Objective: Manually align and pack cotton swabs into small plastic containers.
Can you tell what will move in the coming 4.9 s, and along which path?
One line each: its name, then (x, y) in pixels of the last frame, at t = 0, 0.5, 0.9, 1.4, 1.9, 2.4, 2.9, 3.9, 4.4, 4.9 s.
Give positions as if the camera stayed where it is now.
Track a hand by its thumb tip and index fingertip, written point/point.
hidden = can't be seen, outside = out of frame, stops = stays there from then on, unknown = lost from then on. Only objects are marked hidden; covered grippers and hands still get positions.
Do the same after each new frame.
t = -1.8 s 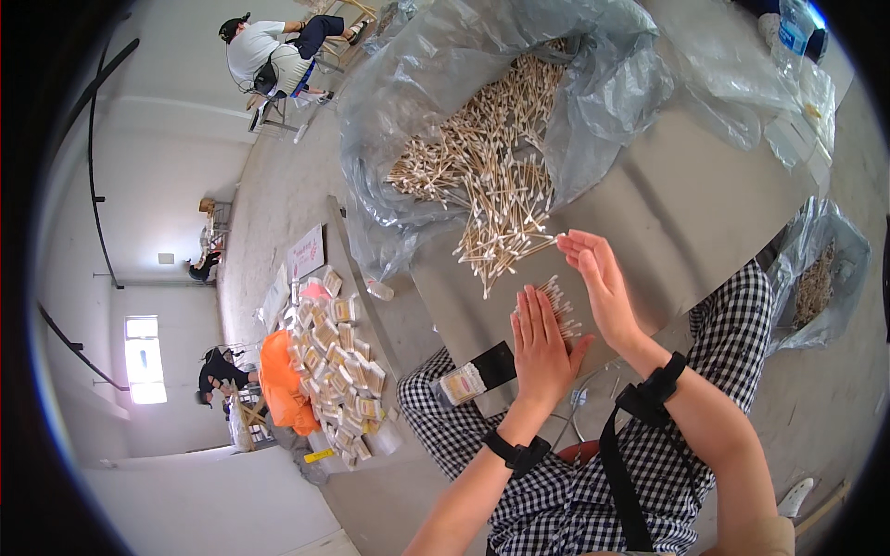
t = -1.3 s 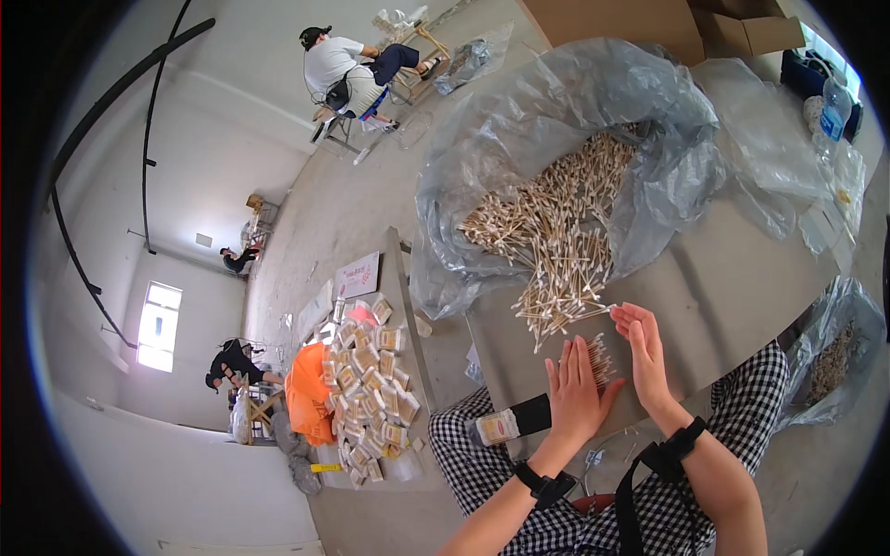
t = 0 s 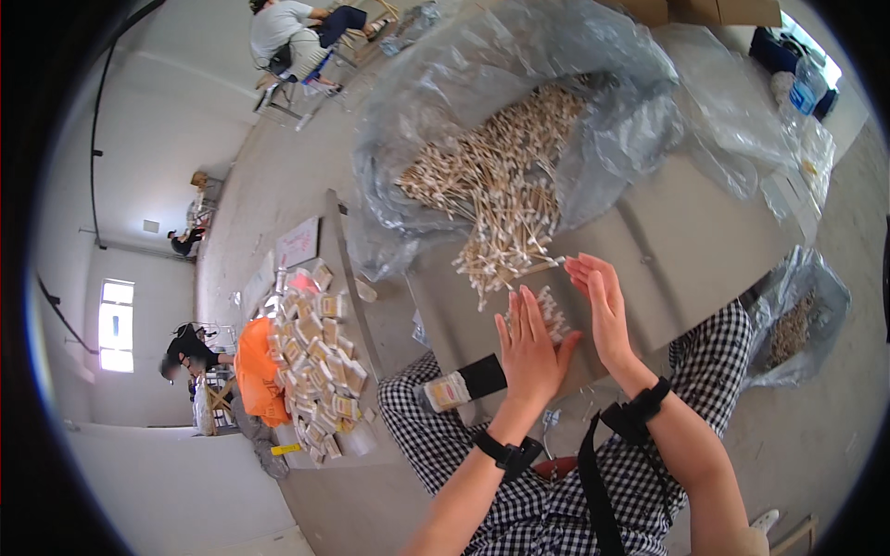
left hand: (577, 334)/(524, 293) (460, 330)/(463, 305) (455, 325)/(472, 296) (480, 330)/(495, 297) (488, 322)/(496, 293) (583, 351)/(536, 301) (491, 340)/(484, 330) (546, 379)/(541, 368) (550, 384)/(544, 366) (563, 346)/(526, 298)
right hand: (592, 271)/(578, 258) (588, 276)/(568, 263) (584, 271)/(564, 256) (568, 297)/(550, 279) (580, 286)/(556, 268) (617, 267)/(587, 250) (600, 270)/(580, 254) (598, 267)/(581, 255) (599, 266)/(583, 259) (604, 264)/(587, 259)

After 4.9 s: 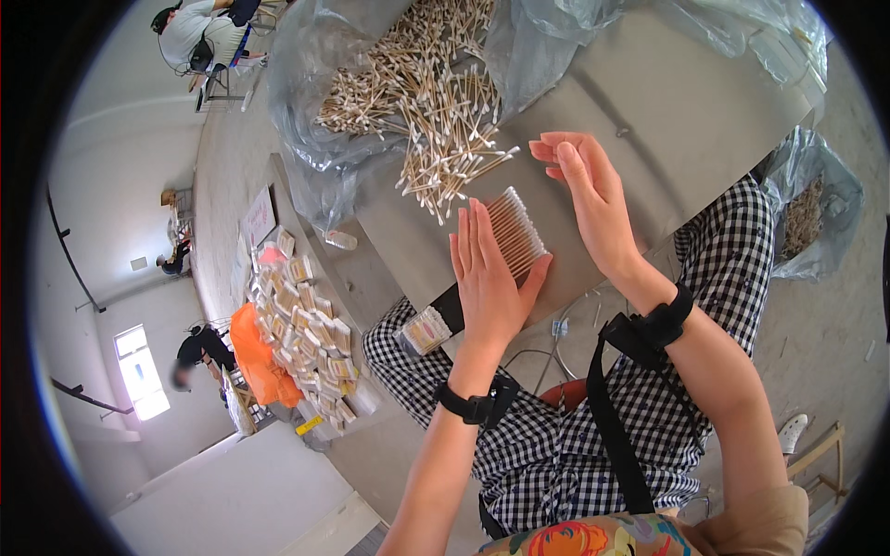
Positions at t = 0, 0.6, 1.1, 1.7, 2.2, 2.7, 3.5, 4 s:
small batch of wooden cotton swabs: (510, 235) (513, 243) (512, 250) (515, 249) (517, 248) (516, 256) (508, 236) (507, 236)
left hand: (541, 254)/(481, 207) (460, 245)/(441, 217) (417, 255)/(439, 219) (441, 280)/(452, 240) (435, 268)/(443, 230) (441, 248)/(443, 219) (566, 253)/(486, 208) (560, 256)/(478, 204)
right hand: (563, 144)/(543, 144) (552, 153)/(531, 150) (533, 174)/(506, 167) (551, 192)/(525, 179) (541, 179)/(515, 166) (526, 172)/(507, 171) (567, 169)/(556, 164) (546, 162)/(536, 165)

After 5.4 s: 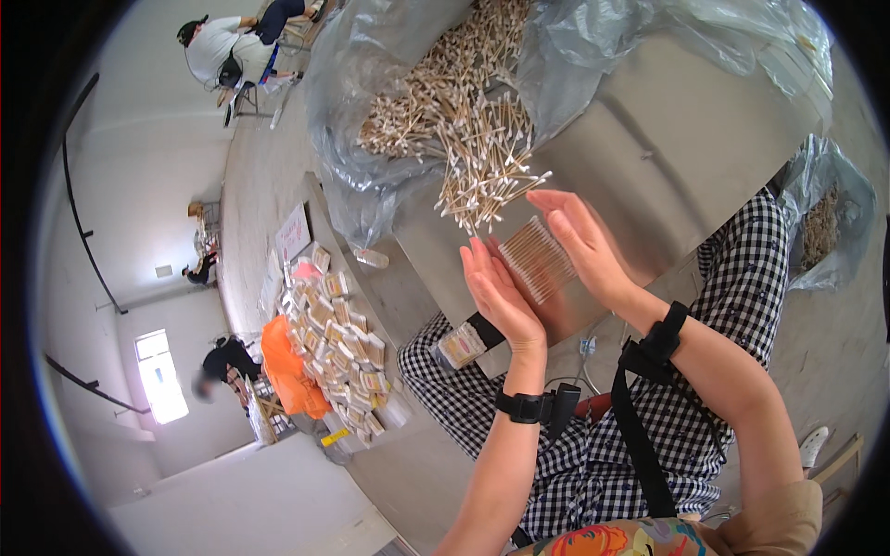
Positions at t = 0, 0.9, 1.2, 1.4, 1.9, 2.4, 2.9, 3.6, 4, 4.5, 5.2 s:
small batch of wooden cotton swabs: (537, 260) (539, 259) (539, 257) (539, 255) (538, 251) (540, 252) (539, 249) (543, 250) (550, 246) (553, 242) hidden
left hand: (466, 277)/(462, 247) (580, 275)/(518, 229) unknown
right hand: (550, 214)/(535, 197) (579, 170)/(547, 163) (590, 171)/(556, 164) (590, 168)/(555, 161) (600, 163)/(561, 158) (549, 226)/(551, 218) (546, 231)/(547, 229) (566, 223)/(569, 219) (558, 225)/(558, 219) (560, 215)/(563, 212) (652, 327)/(680, 327)

